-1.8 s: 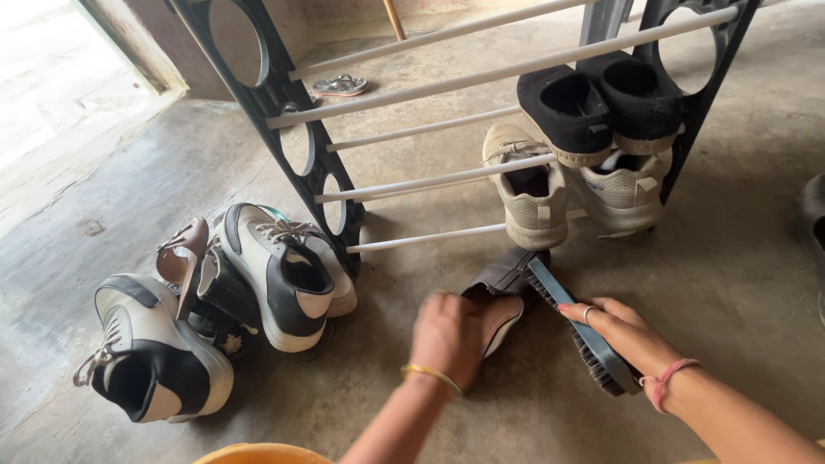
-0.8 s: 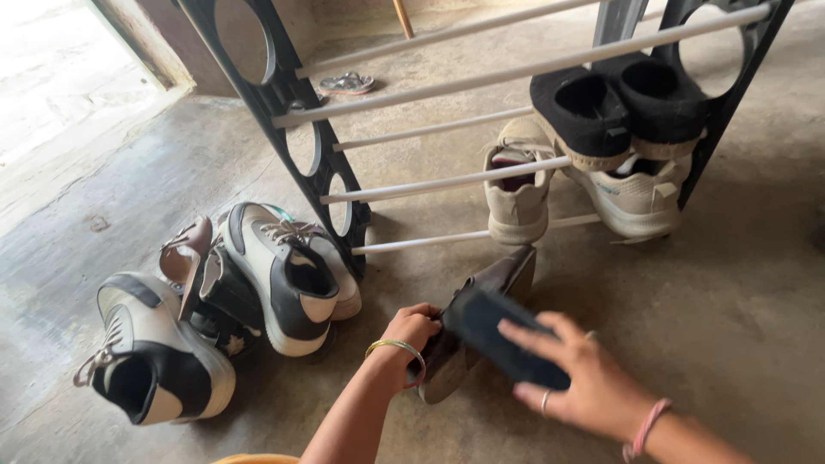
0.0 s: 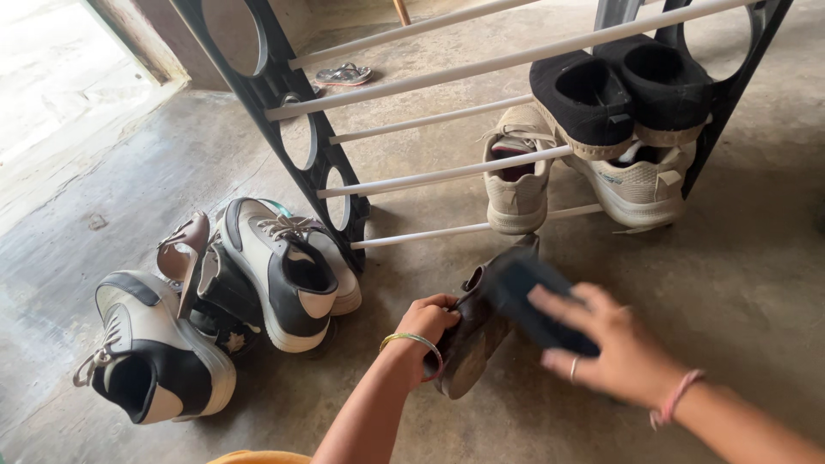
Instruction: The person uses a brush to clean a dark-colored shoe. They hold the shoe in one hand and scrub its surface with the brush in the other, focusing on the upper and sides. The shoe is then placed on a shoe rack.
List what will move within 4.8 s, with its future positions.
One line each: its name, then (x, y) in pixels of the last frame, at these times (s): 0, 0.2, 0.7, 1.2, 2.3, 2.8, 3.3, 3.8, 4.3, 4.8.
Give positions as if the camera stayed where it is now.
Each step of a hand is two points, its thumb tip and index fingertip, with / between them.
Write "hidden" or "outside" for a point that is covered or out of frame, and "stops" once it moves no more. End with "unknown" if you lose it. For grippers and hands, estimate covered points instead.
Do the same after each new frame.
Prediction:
dark brown loafer: (480, 325) (478, 328) (492, 316) (493, 343) (465, 303) (469, 288) (459, 294) (448, 296) (447, 305) (509, 335)
dark blue shoe brush: (552, 312) (535, 309) (583, 297) (587, 317) (560, 294) (539, 310) (584, 267) (583, 277) (544, 306) (592, 278)
left hand: (457, 315)/(469, 308) (459, 321)/(469, 311) (461, 326)/(471, 313) (461, 366)/(453, 343) (465, 279)/(473, 284) (464, 288)/(470, 279) (511, 314)/(501, 297) (492, 306)/(476, 284) (503, 307)/(501, 285) (494, 297)/(516, 307)
right hand: (543, 364)/(532, 290) (536, 363)/(516, 289) (558, 323)/(570, 260) (568, 334)/(602, 275) (544, 337)/(560, 258) (538, 368)/(527, 276) (562, 307)/(580, 227) (564, 313)/(581, 242) (544, 361)/(535, 272) (585, 273)/(588, 267)

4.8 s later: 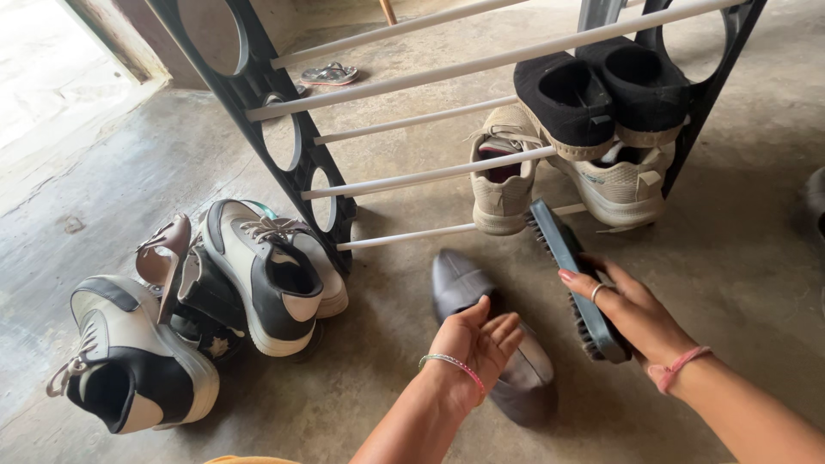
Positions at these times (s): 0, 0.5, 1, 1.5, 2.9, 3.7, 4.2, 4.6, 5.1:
dark brown loafer: (496, 338) (502, 350) (538, 341) (556, 334) (602, 305) (603, 284) (617, 303) (622, 307) (618, 301)
dark blue shoe brush: (577, 281) (495, 321) (436, 325) (453, 341) (546, 311) (440, 263) (450, 262) (467, 267) (476, 256)
left hand: (481, 300)/(504, 310) (527, 309)/(442, 296) (459, 319)/(419, 296) (482, 353)/(437, 298) (559, 367)/(559, 293) (469, 282)/(456, 233) (474, 289)/(473, 243) (486, 293)/(492, 244) (491, 292)/(498, 240)
right hand: (571, 276)/(574, 270) (524, 354)/(509, 287) (581, 347)/(621, 368) (547, 303)/(551, 322) (645, 228)/(547, 263) (570, 262)/(541, 261) (539, 355)/(531, 293) (545, 357)/(539, 298) (541, 341)/(542, 289)

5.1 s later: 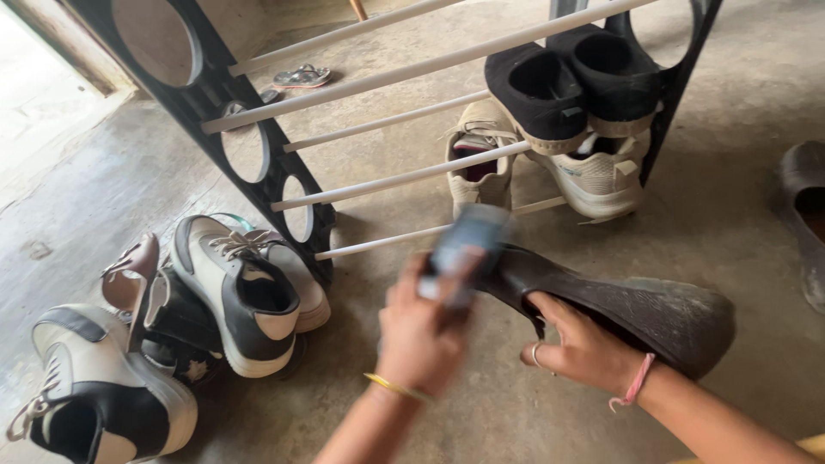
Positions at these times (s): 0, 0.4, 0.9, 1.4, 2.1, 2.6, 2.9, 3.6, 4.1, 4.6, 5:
dark brown loafer: (603, 304) (546, 313) (540, 315) (549, 306) (558, 315) (559, 313) (551, 302) (560, 294) (576, 281) (579, 275) (567, 273)
dark blue shoe brush: (451, 271) (491, 287) (492, 293) (488, 312) (520, 325) (517, 323) (450, 286) (506, 294) (498, 307) (499, 312) (505, 325)
left hand: (470, 307)/(473, 252) (505, 338)/(516, 277) (508, 347)/(514, 283) (509, 349)/(509, 285) (510, 408)/(548, 311) (503, 406)/(535, 308) (463, 355)/(465, 261) (511, 362)/(514, 266) (525, 370)/(500, 270) (538, 362)/(488, 262) (549, 363)/(477, 259)
right hand: (527, 351)/(526, 295) (592, 233)/(490, 275) (631, 213)/(500, 259) (647, 220)/(521, 263) (651, 221)/(539, 263) (648, 220)/(534, 263) (634, 210)/(509, 253) (658, 206)/(538, 241) (688, 198)/(560, 229) (699, 191)/(565, 225) (667, 200)/(547, 236)

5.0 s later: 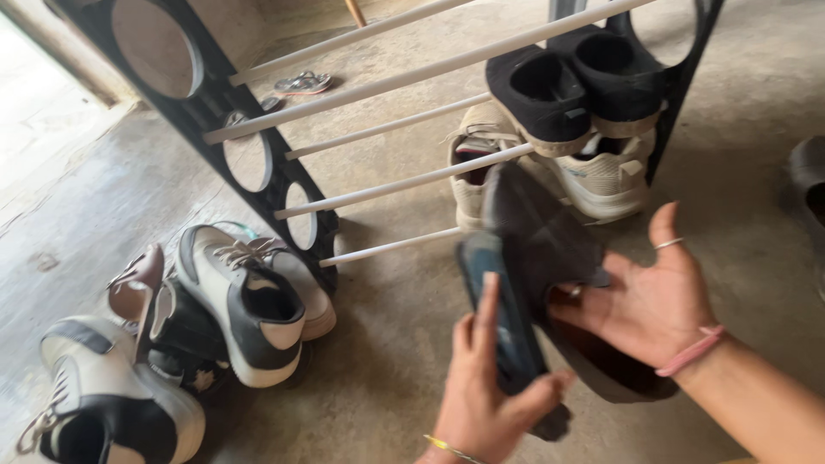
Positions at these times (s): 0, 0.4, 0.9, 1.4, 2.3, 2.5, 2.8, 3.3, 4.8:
dark brown loafer: (574, 277) (568, 289) (565, 300) (556, 308) (556, 317) (564, 321) (596, 305) (622, 310) (638, 278)
dark blue shoe brush: (511, 333) (496, 324) (477, 319) (482, 310) (459, 292) (527, 327) (463, 299) (477, 304) (517, 314)
left hand: (557, 372)/(481, 265) (549, 381)/(485, 272) (528, 370)/(468, 272) (516, 375)/(486, 273) (490, 353)/(465, 251) (529, 399)/(531, 294) (492, 369)/(474, 259) (504, 375)/(488, 275) (504, 388)/(534, 295)
right hand: (677, 201)/(552, 240) (650, 208)/(547, 252) (639, 211)/(528, 258) (614, 217)/(505, 261) (606, 223)/(501, 264) (613, 228)/(515, 264) (565, 259)/(504, 274) (531, 316)/(552, 341) (538, 360)/(527, 315)

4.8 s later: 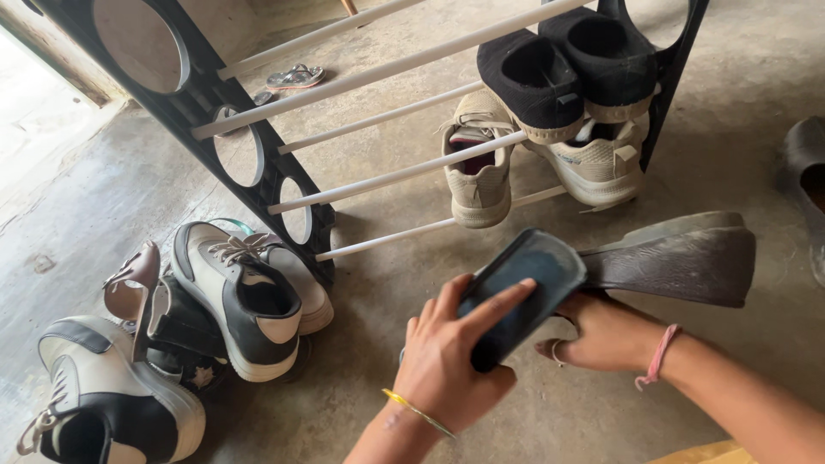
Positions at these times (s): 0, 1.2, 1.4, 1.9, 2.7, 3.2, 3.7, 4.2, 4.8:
dark brown loafer: (625, 268) (595, 268) (596, 269) (605, 271) (547, 256) (561, 248) (543, 263) (553, 277) (539, 279)
dark blue shoe brush: (507, 307) (486, 311) (489, 299) (458, 293) (378, 286) (485, 305) (482, 294) (485, 284) (441, 247)
left hand: (496, 380)/(523, 287) (489, 373)/(500, 283) (496, 363)/(500, 273) (472, 348)/(471, 265) (399, 287)/(352, 239) (535, 360)/(474, 267) (532, 360)/(457, 253) (537, 353)/(458, 241) (509, 308)/(417, 212)
right hand: (530, 351)/(518, 308) (555, 335)/(516, 317) (555, 334)/(511, 315) (542, 310)/(526, 300) (589, 226)/(549, 232) (607, 226)/(566, 218) (575, 234)/(539, 232) (579, 237)/(540, 247) (565, 245)/(531, 248)

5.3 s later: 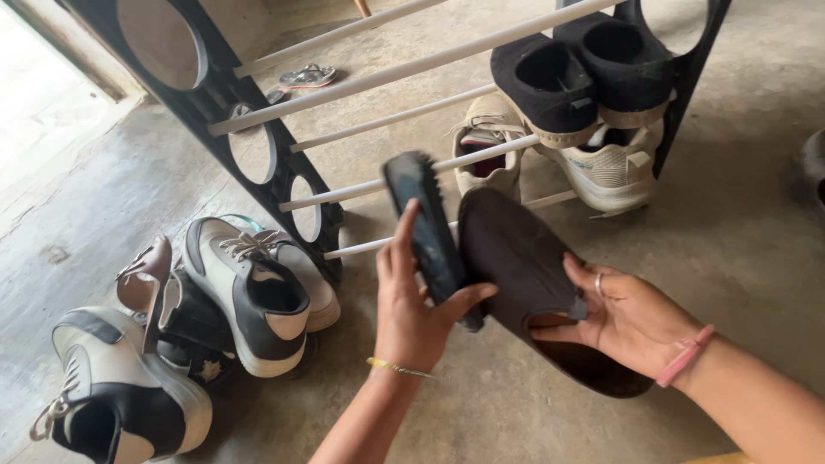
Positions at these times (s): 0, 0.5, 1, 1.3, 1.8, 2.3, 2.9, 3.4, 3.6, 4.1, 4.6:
dark brown loafer: (548, 291) (560, 309) (556, 309) (567, 311) (562, 311) (570, 311) (555, 310) (552, 310) (559, 299) (561, 292) (582, 274)
dark blue shoe brush: (433, 240) (449, 257) (443, 260) (537, 310) (536, 303) (535, 303) (471, 261) (447, 254) (513, 298) (531, 298) (441, 299)
left hand: (501, 303)/(419, 207) (500, 316)/(450, 227) (489, 313)/(442, 229) (548, 389)/(539, 287) (542, 384)/(538, 287) (547, 388)/(537, 283) (499, 330)/(476, 241) (478, 317)/(452, 230) (517, 369)/(509, 271) (547, 368)/(525, 269) (473, 292)/(411, 259)
right hand: (574, 257)/(543, 264) (620, 217)/(525, 274) (625, 213)/(517, 274) (624, 218)/(539, 261) (623, 215)/(539, 257) (635, 211)/(536, 263) (609, 220)/(519, 281) (613, 211)/(514, 272) (624, 207)/(524, 249) (625, 210)/(531, 244) (586, 258)/(570, 236)

